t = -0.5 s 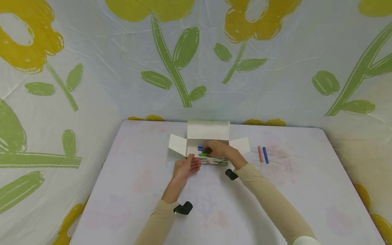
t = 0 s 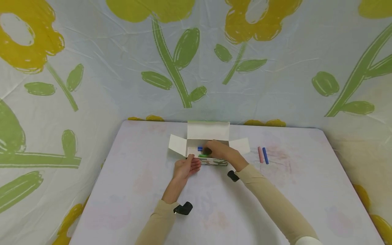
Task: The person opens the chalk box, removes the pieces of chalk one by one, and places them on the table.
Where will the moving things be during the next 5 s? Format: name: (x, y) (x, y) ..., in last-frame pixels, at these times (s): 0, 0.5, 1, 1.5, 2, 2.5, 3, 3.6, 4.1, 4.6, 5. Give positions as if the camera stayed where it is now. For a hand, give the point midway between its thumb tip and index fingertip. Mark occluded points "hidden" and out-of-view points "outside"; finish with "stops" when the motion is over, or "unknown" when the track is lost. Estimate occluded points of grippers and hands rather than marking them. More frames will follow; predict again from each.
green chalk stick: (205, 155) (209, 150) (220, 142) (238, 136) (253, 134) (256, 144) (254, 151) (252, 154) stops
right hand: (212, 155) (216, 151) (228, 144) (244, 136) (262, 135) (264, 144) (261, 151) (259, 151) (262, 139) (252, 132) (235, 136)

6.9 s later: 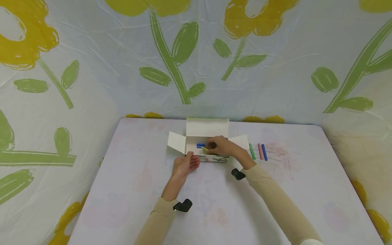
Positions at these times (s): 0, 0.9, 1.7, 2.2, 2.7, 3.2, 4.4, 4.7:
yellow chalk stick: (206, 150) (224, 139) (250, 134) (259, 141) (259, 150) (256, 151) stops
right hand: (213, 151) (230, 137) (258, 131) (267, 139) (266, 147) (264, 148) (252, 130) (242, 131)

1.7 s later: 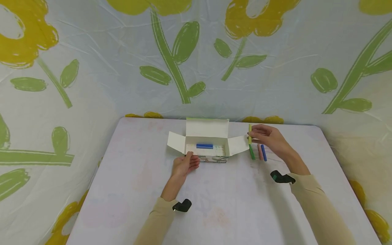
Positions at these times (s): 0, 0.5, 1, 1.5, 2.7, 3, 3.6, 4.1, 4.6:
yellow chalk stick: (250, 134) (258, 140) (258, 150) (255, 151) stops
right hand: (257, 131) (266, 138) (265, 147) (263, 148) (252, 130) (241, 131) (221, 143) (212, 149) (209, 153)

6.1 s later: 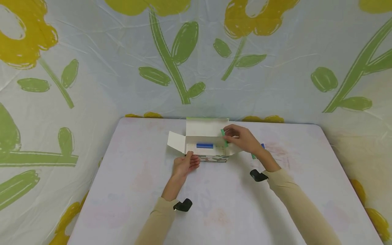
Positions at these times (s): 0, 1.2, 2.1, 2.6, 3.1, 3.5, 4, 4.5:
green chalk stick: (225, 137) (262, 133) (271, 150) stops
right hand: (230, 135) (270, 131) (279, 147) (276, 150) (277, 145) (273, 138) (264, 131) (250, 128)

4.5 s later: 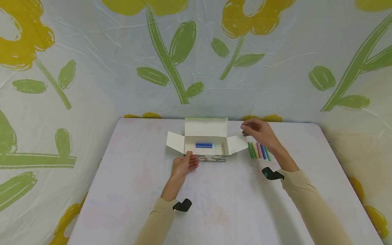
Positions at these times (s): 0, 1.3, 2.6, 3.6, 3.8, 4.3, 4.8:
magenta chalk stick: hidden hidden (204, 150) (226, 141) (232, 140) (246, 139) (255, 149)
right hand: (249, 127) (213, 150) (211, 151) (231, 138) (237, 137) (253, 136) (262, 145)

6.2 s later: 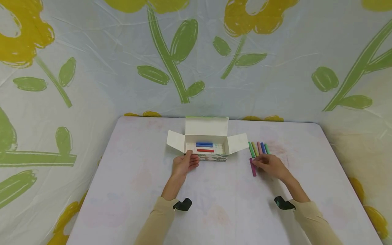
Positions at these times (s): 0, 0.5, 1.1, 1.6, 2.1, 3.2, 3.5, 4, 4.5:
red chalk stick: (206, 150) (206, 150) (206, 150) (206, 150) (206, 150) hidden hidden (205, 148) (213, 143)
right hand: (260, 163) (262, 149) (257, 135) (240, 134) (223, 139) (211, 154) (212, 154) (211, 149) (219, 144)

